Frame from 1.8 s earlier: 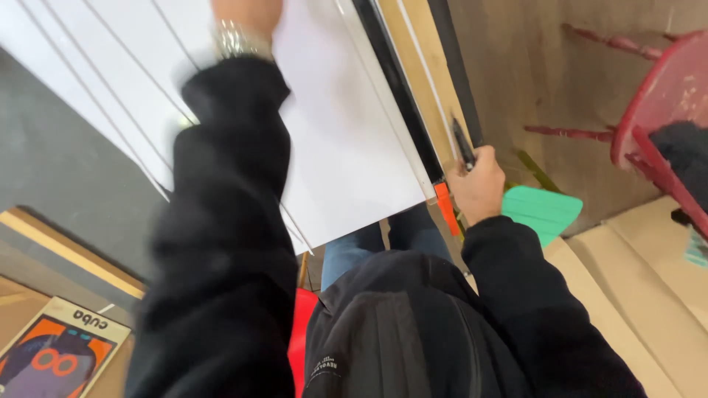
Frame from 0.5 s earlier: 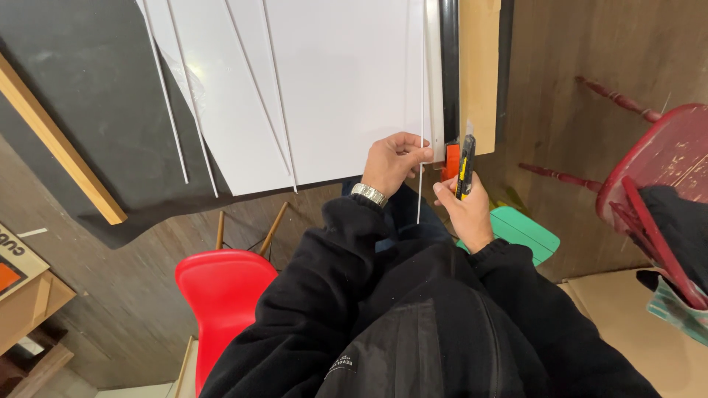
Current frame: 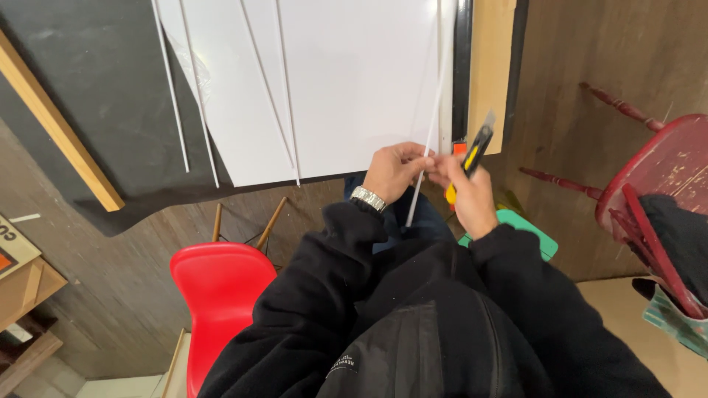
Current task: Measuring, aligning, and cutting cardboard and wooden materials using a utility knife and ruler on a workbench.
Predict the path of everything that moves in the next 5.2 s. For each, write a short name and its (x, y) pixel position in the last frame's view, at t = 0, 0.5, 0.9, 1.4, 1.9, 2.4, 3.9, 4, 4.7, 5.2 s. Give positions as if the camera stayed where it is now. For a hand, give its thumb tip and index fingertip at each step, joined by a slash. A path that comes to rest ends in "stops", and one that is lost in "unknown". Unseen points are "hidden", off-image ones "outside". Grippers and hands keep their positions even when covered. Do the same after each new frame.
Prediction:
black and yellow utility knife: (473, 157) outside outside (473, 61) (396, 41) stops
orange spring clamp: (459, 150) (459, 150) (459, 150) (459, 150) (455, 165) (453, 174) (362, 84) stops
large white foam board: (321, 86) (321, 86) (321, 86) (321, 86) (321, 86) (321, 86) (315, 24) (316, 21) (311, 38) (327, 45)
wide light wooden plank: (491, 69) (491, 69) (491, 69) (491, 69) (491, 69) (491, 69) outside outside (498, 5) (493, 15)
thin white foam strip: (436, 111) (451, 90) (352, 58) (296, 56) stops
left hand: (428, 160)/(429, 156) (366, 219)/(364, 217) (348, 179)/(345, 175) (295, 135)/(288, 124) (300, 133)/(285, 116) (438, 144)/(458, 120) (249, 170)/(220, 154) (250, 167)/(219, 152) (248, 166)/(227, 163) (238, 158)/(230, 159)
right hand: (450, 158)/(438, 162) outside outside (453, 76)/(467, 67) (419, 103)/(434, 103) (429, 191)/(440, 184) (467, 113)/(505, 89) (467, 112)/(506, 87) (490, 128)/(512, 120) (458, 133)/(483, 123)

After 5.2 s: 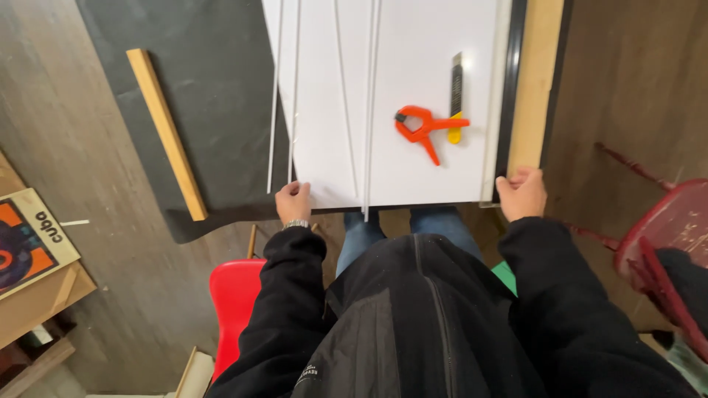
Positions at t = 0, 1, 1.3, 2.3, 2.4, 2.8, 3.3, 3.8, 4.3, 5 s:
large white foam board: (393, 99) (386, 113) (386, 113) (371, 110) (370, 110) (352, 112) (339, 111) (331, 110) (323, 113) (315, 117)
long black and clear ruler: (506, 99) (499, 109) (497, 111) (489, 105) (488, 107) (468, 107) (453, 110) (445, 104) (433, 102) (424, 106)
thin white foam strip: (275, 95) (274, 101) (272, 97) (236, 123) stops
thin white foam strip: (294, 93) (286, 101) (295, 97) (244, 123) stops
left hand: (306, 184)/(297, 183) (285, 178)/(267, 162) (295, 177)/(290, 174) (291, 179)/(292, 177) (289, 179)/(289, 177) (276, 180)/(276, 179) (266, 180)/(266, 178) (258, 178)/(258, 178) (252, 179)/(252, 177) (246, 179)/(246, 177)
right hand: (500, 179)/(520, 172) (480, 184)/(511, 179) (479, 184)/(510, 178) (476, 162)/(502, 143) (475, 162)/(500, 141) (458, 156)/(481, 133) (444, 156)/(466, 133) (435, 158)/(457, 133) (429, 160)/(450, 134) (422, 160)/(444, 133)

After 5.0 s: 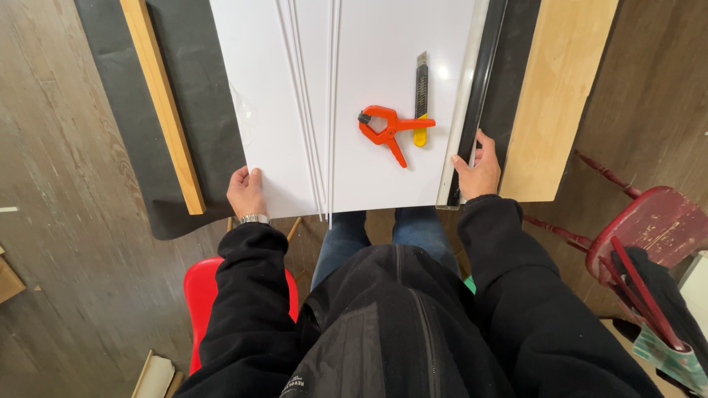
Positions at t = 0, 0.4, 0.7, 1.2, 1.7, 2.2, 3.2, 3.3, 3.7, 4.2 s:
long black and clear ruler: (471, 102) (467, 101) (465, 100) (473, 100) (506, 103) (501, 118) (469, 113) (470, 113) (467, 104) (463, 98)
right hand: (454, 158)/(478, 131) (451, 157)/(475, 131) (449, 157)/(473, 130) (457, 157)/(475, 143) (494, 183)/(503, 192) (480, 221)/(489, 225) (456, 199)/(468, 203) (456, 198)/(468, 201) (454, 173)/(469, 176) (452, 140)/(468, 143)

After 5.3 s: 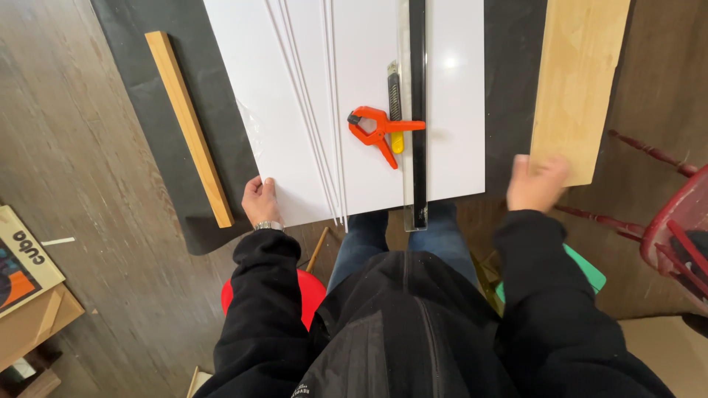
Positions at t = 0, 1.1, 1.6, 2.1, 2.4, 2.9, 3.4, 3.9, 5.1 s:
wide light wooden plank: (576, 88) (581, 89) (575, 86) outside stops
left hand: (268, 178)/(265, 176) (272, 177)/(269, 176) (270, 178)/(267, 176) (292, 199)/(276, 197) (438, 220)/(429, 207) (557, 185)/(555, 156) (585, 164)/(540, 145) (583, 156)/(542, 134) outside
right hand: (522, 157)/(550, 153) (564, 190)/(580, 178) (567, 179)/(567, 183) (565, 202)/(564, 200) (577, 228)/(572, 225) (664, 210)/(656, 207) outside outside unknown

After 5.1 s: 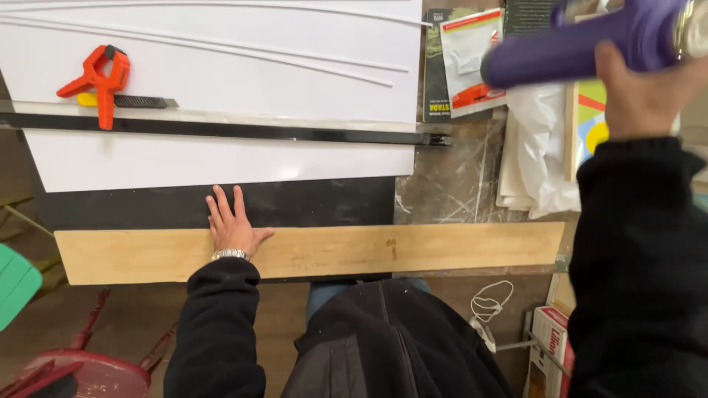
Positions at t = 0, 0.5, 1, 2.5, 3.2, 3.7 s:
large white foam board: (221, 88) (221, 88) (221, 88) (221, 88) (243, 140) (219, 136)
wide light wooden plank: (315, 251) (315, 251) (315, 251) (325, 211) (335, 206) (335, 206)
left hand: (274, 230)/(233, 186) (279, 226)/(238, 182) (278, 225)/(237, 181) (349, 224)/(363, 201) (159, 212)/(136, 208) (152, 220)/(151, 218)

